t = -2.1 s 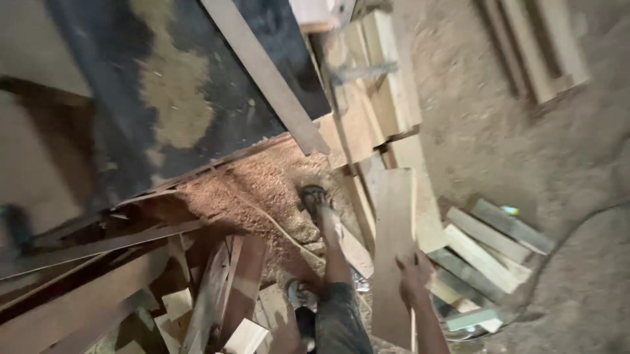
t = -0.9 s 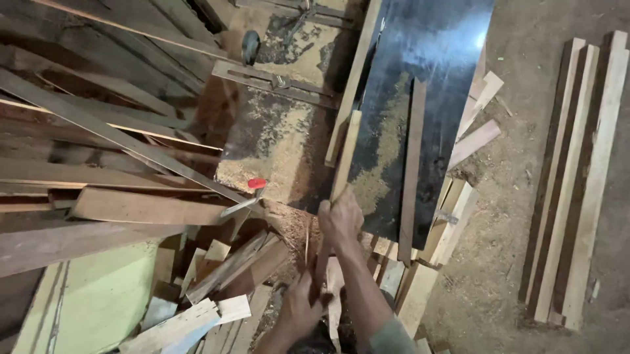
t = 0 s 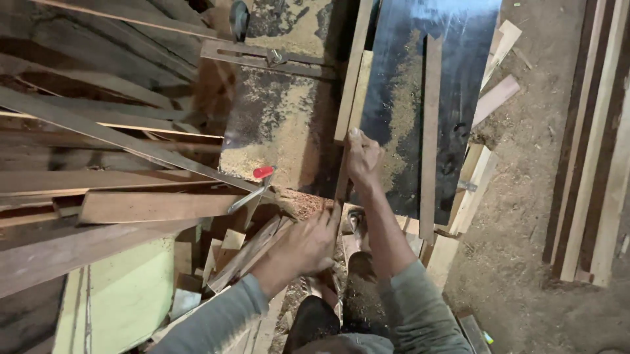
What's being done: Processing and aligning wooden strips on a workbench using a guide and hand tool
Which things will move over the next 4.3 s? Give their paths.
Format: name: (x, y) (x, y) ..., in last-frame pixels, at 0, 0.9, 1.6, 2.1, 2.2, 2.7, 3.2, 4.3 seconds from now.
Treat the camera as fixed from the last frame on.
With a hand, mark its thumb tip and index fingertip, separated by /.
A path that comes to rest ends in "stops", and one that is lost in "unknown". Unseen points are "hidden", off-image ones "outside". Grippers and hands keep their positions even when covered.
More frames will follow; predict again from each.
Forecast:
thin pale wooden board: (351, 133) (358, 110) (358, 112) (358, 98) (358, 94) (365, 66) (373, 34) (370, 30)
notched wooden push stick: (430, 138) (430, 138) (442, 143) (431, 207) (414, 220) (426, 219) (421, 223) (417, 195)
left hand: (330, 266)/(338, 209) (331, 242)/(341, 187) (337, 222)/(340, 173) (342, 205)/(341, 155) (338, 202)/(339, 150) (347, 176)/(342, 125) (349, 153)/(349, 102) (354, 142)/(365, 93)
right hand: (356, 130)/(353, 131) (357, 110)/(348, 118) (399, 153)/(401, 151) (420, 208)/(419, 186) (411, 230)/(409, 212) (414, 220)/(400, 203) (412, 234)/(406, 254) (418, 225)/(417, 247)

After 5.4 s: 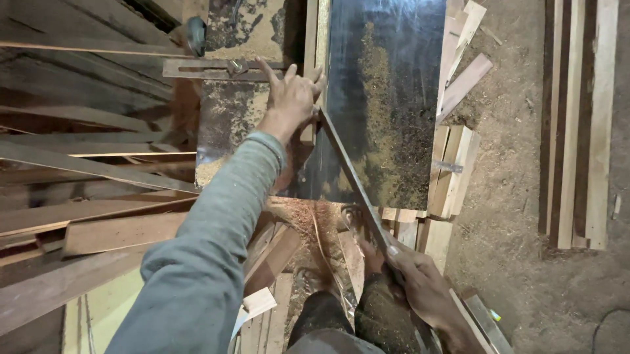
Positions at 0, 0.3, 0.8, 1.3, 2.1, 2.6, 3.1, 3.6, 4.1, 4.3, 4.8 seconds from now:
thin pale wooden board: (322, 34) (320, 32) (320, 28) (323, 8) outside outside outside outside outside outside outside
notched wooden push stick: (376, 226) (372, 224) (370, 218) (376, 205) (395, 166) (402, 135) (405, 59) (426, 51) (409, 4) (410, 7) (414, 16)
left hand: (311, 107)/(324, 81) (312, 106)/(322, 76) (320, 108)/(325, 68) (294, 74)/(319, 44) (305, 87)/(303, 82) (304, 90)/(302, 82) (306, 88)/(302, 82) (302, 85)/(301, 67) (309, 90)/(308, 72) (307, 76)/(304, 66) (305, 81)/(305, 66)
right hand: (390, 250)/(374, 247) (388, 247)/(376, 262) (383, 227)/(365, 242) (385, 197)/(372, 225) (396, 130)/(391, 150) (400, 101)/(396, 124) (404, 22)/(400, 47) (431, 29)/(430, 45) outside outside outside

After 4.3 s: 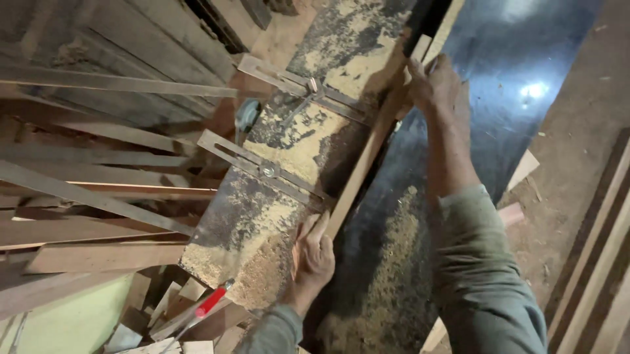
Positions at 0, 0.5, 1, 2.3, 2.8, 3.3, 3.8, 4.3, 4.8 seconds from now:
thin pale wooden board: (443, 31) (443, 226) outside (304, 298) (313, 282) (320, 265) (332, 251) (350, 237) (370, 200)
left hand: (323, 231)/(328, 210) (320, 232)/(328, 210) outside outside outside outside/(281, 341) (277, 342)/(295, 317) (295, 325)/(320, 294) (307, 287)/(333, 254)
right hand: (414, 60)/(435, 59) (570, 131)/(592, 84) outside (308, 291)/(325, 268) (317, 272)/(333, 249) (312, 281)/(318, 267) (309, 287)/(313, 272) (454, 264)/(465, 258) (452, 278)/(462, 273)

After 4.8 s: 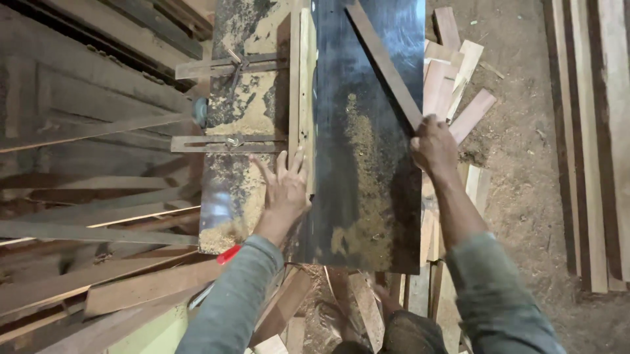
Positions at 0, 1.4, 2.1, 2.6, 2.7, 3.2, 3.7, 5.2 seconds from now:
thin pale wooden board: (307, 100) (305, 75) (304, 69) (306, 61) (306, 60) (306, 50) (308, 13) (471, 37)
notched wooden push stick: (391, 79) (399, 184) (401, 201) (398, 184) (397, 177) (407, 172) (396, 165) (387, 169)
left hand: (297, 197)/(305, 162) (304, 160)/(307, 136) (306, 153)/(304, 119) (303, 145)/(305, 116) (302, 142)/(305, 116) (291, 128)/(299, 108) (299, 75)/(305, 71) (435, 90)/(431, 92)
right hand: (418, 142)/(424, 133) (396, 220)/(405, 203) (399, 238)/(405, 223) (401, 218)/(404, 204) (398, 214)/(403, 200) (399, 215)/(416, 198) (388, 206)/(404, 189) (385, 206)/(395, 193)

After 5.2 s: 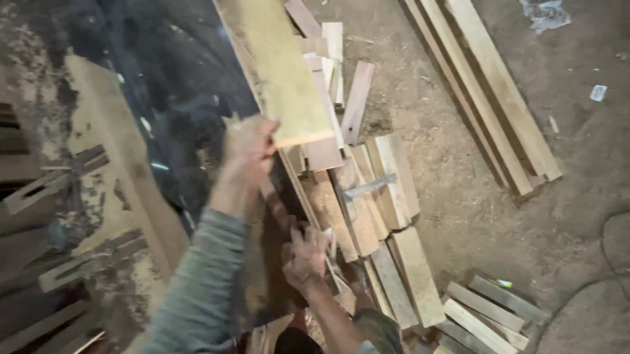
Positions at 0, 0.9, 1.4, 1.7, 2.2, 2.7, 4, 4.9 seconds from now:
thin pale wooden board: (276, 59) (323, 101) stops
thick wooden block with green paint: (418, 275) (418, 275) (418, 275) (423, 270) (443, 296) (414, 339) outside (191, 306)
left hand: (273, 121)/(271, 123) (415, 253)/(406, 241) (339, 308)/(338, 297) (342, 302)/(337, 296) outside/(407, 312) outside outside outside
right hand: (288, 245)/(295, 225) (410, 314)/(415, 317) (402, 271)/(429, 259) (408, 280)/(431, 260) (452, 301)/(438, 279) (440, 299)/(429, 282) (226, 312)/(246, 278) (215, 266)/(231, 242)

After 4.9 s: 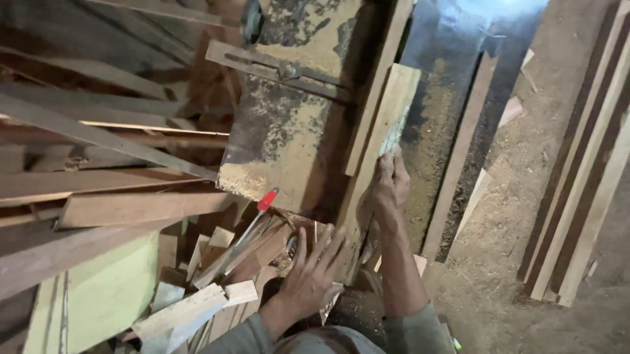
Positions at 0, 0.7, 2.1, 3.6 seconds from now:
thick wooden block with green paint: (378, 172) (392, 155) (415, 125) (418, 80)
left hand: (345, 294)/(350, 241) (342, 262)/(359, 220) (345, 226)/(364, 184) (358, 174)/(381, 131)
right hand: (388, 156)/(397, 147) (393, 138)/(398, 125) (386, 151)/(391, 138) (393, 132)/(394, 123)

